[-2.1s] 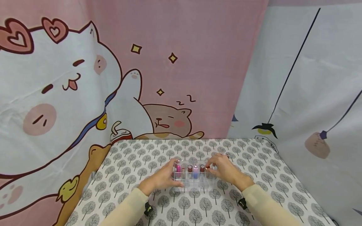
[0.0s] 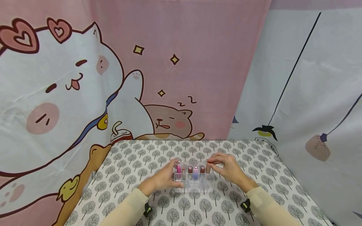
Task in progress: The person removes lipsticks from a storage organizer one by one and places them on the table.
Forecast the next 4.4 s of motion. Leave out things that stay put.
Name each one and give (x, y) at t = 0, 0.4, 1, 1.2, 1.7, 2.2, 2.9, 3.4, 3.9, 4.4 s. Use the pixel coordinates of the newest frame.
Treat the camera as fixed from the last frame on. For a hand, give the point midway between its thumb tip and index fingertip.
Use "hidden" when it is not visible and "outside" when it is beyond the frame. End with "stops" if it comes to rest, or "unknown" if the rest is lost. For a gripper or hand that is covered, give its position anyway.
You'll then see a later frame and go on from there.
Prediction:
slim beige lipstick: (208, 167) (209, 165) (215, 161) (217, 159) (223, 157) (229, 154) (236, 151) (239, 151) (238, 155) (234, 159)
right hand: (212, 165) (214, 161) (221, 157) (224, 155) (231, 153) (238, 152) (245, 147) (247, 147) (244, 151) (240, 155)

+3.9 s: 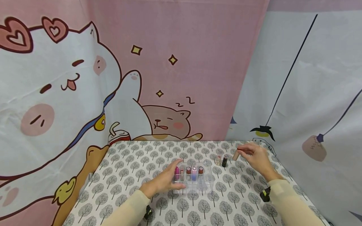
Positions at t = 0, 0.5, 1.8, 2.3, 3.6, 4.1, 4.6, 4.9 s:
right hand: (243, 152) (238, 155) (237, 157) (240, 154) (208, 167) (206, 169) stops

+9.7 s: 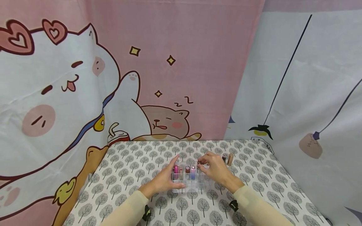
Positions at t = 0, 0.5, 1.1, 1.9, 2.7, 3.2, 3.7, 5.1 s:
dark red lipstick with clear cap: (199, 164) (200, 164) (203, 162) (215, 157) (228, 157) (236, 157) (240, 158) (237, 158)
right hand: (202, 165) (204, 164) (208, 162) (219, 155) (233, 156) (241, 157) (245, 158) (242, 156)

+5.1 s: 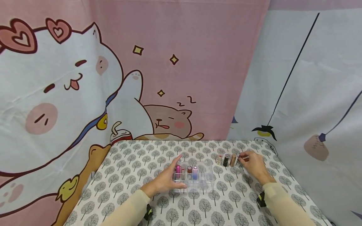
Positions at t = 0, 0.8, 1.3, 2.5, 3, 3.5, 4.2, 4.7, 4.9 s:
right hand: (244, 157) (244, 157) (245, 155) (228, 155) (219, 159) (209, 163) (200, 168) stops

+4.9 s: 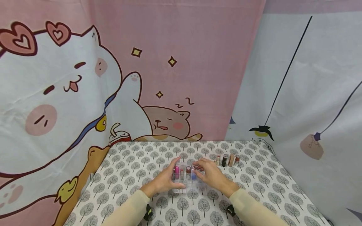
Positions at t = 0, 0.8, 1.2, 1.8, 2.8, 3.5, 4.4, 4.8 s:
pink and blue gradient lipstick: (193, 173) (193, 173) (194, 174) (193, 173) (196, 168) (199, 165) (206, 162) (210, 160)
right hand: (197, 169) (197, 170) (197, 170) (197, 170) (201, 165) (205, 162) (212, 158) (217, 156)

